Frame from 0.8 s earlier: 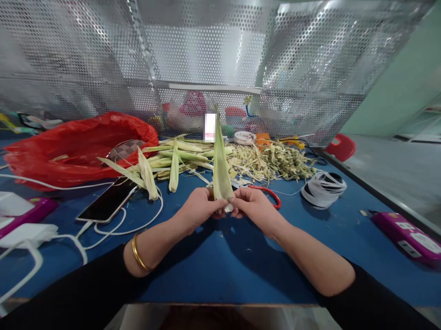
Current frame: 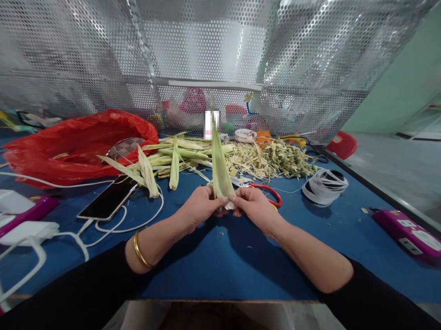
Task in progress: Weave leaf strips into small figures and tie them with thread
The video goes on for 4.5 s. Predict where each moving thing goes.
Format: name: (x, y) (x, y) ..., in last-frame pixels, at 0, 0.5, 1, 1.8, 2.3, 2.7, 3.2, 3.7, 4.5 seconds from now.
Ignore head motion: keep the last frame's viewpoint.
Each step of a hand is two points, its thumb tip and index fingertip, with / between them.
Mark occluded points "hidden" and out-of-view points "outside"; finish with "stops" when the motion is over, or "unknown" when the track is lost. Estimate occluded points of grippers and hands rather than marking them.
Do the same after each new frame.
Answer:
pale green corn husk leaf (strips): (220, 171) (223, 170) (222, 175) (228, 169) (229, 176) (221, 184) (207, 190) (200, 186) (229, 187)
right hand: (225, 197)/(232, 203) (228, 200)/(234, 205) (226, 199)/(235, 203) (231, 194)/(232, 198) (231, 199)/(230, 201) (224, 200)/(230, 207) (260, 188)/(268, 203) (304, 167)/(298, 177) (229, 196)/(236, 204)

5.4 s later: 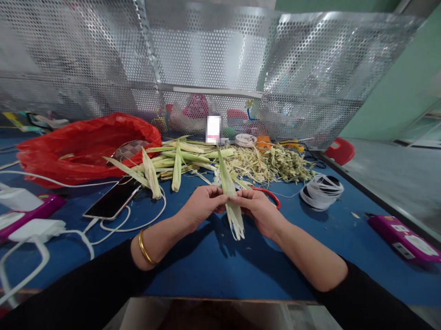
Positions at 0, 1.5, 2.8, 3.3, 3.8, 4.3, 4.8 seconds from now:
pale green corn husk leaf (strips): (229, 194) (227, 194) (215, 196) (212, 198) (209, 190) (225, 200) (220, 190)
left hand: (234, 197)/(232, 201) (230, 197)/(228, 200) (221, 188)/(219, 194) (219, 187)/(217, 191) (219, 184)/(217, 187) (234, 193)/(234, 198) (225, 185)/(225, 192)
right hand: (230, 198)/(234, 203) (227, 204)/(229, 205) (240, 193)/(242, 207) (327, 216)/(328, 239) (380, 190)/(346, 202) (232, 194)/(240, 206) (227, 203)/(231, 210)

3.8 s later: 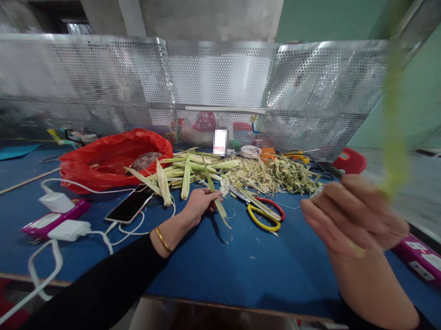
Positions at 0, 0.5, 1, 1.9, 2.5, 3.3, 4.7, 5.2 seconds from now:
pale green corn husk leaf (strips): (216, 199) (230, 209) (227, 199) (233, 206) (230, 213) (227, 225) (261, 223) (294, 226)
left hand: (225, 193)/(223, 196) (239, 202)/(239, 206) (231, 194)/(231, 201) (242, 198)/(241, 208) (242, 200)/(243, 207) (235, 194)/(237, 201) (240, 201)/(238, 211) (234, 195)/(233, 203)
right hand: (365, 201)/(342, 212) (237, 202)/(244, 215) (232, 211)/(237, 218) (246, 195)/(250, 205) (245, 196)/(248, 204) (249, 204)/(246, 199) (246, 199)/(252, 207) (284, 174)/(281, 180)

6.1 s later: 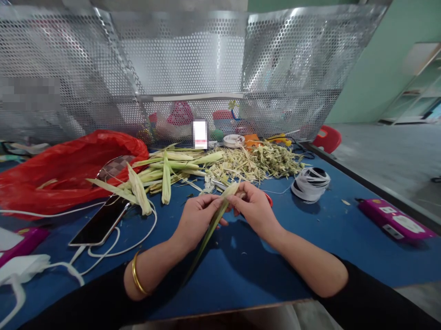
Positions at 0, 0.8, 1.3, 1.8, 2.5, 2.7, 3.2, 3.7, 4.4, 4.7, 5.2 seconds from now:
pale green corn husk leaf (strips): (214, 223) (187, 209) (218, 195) (205, 202) (215, 221) (215, 221) (213, 234) (212, 227) (194, 211) (185, 206) (190, 211)
scissors with red and yellow handles: (249, 198) (249, 198) (249, 198) (249, 198) (249, 198) (249, 198) (249, 198) (249, 198) (239, 197) (241, 184) (240, 202)
left hand: (227, 198)/(229, 206) (203, 182)/(207, 182) (221, 197)/(225, 201) (221, 193)/(221, 201) (231, 206)/(233, 211) (232, 205)/(234, 212) (233, 207)/(237, 215) (231, 206)/(228, 219) (210, 185)/(212, 192) (199, 178)/(201, 184) (207, 183)/(208, 190)
right hand: (227, 196)/(232, 197) (252, 193)/(256, 197) (240, 195)/(237, 200) (241, 179)/(240, 186) (232, 194)/(235, 196) (232, 193)/(239, 192) (232, 194)/(236, 195) (230, 194)/(234, 198) (250, 204)/(238, 186) (236, 199)/(235, 175) (231, 211)/(231, 196)

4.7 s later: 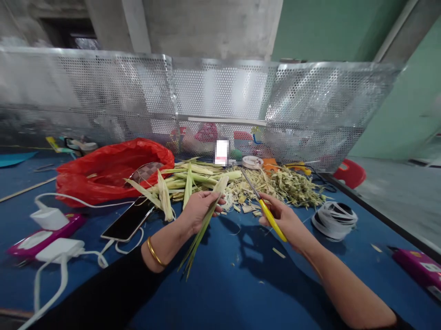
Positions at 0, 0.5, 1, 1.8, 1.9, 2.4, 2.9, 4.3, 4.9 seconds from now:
pale green corn husk leaf (strips): (207, 217) (212, 224) (213, 224) (213, 229) (214, 228) (212, 235) (229, 207) (237, 207) (241, 223)
scissors with red and yellow handles: (263, 205) (261, 223) (263, 223) (261, 223) (262, 223) (265, 227) stops
left hand: (224, 192)/(224, 198) (231, 199)/(229, 206) (233, 202)/(230, 208) (232, 205)/(230, 208) (236, 207)/(232, 208) (232, 206)/(230, 213) (242, 209)/(241, 214) (248, 219)/(242, 231) (249, 228)/(240, 237)
right hand: (258, 220)/(256, 195) (251, 231)/(251, 216) (252, 228)/(250, 217) (265, 220)/(261, 212) (258, 208)/(257, 208) (252, 217)/(252, 217) (249, 206)/(250, 208) (255, 211)/(260, 218) (342, 178)/(338, 183)

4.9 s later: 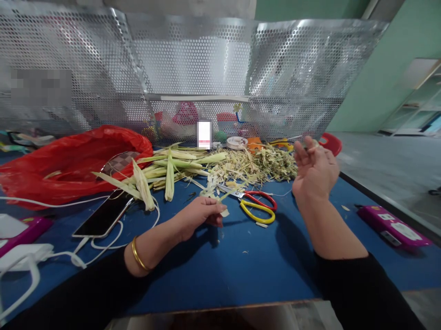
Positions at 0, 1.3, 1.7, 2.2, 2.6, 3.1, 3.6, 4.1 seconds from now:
pale green corn husk leaf (strips): (218, 204) (193, 202) (187, 219) (187, 223) (184, 233) stops
left hand: (230, 207)/(223, 217) (191, 178)/(187, 184) (158, 233)/(160, 238) (166, 237)/(170, 241) (158, 236)/(161, 244) (173, 208)/(178, 207) (169, 178)/(171, 181) (191, 148)/(188, 143)
right hand: (317, 148)/(313, 154) (240, 186)/(240, 193) (223, 197)/(228, 205) (207, 213)/(198, 202) (200, 231)/(203, 226) (205, 216)/(206, 215) (204, 220)/(205, 220) (203, 221)/(206, 222)

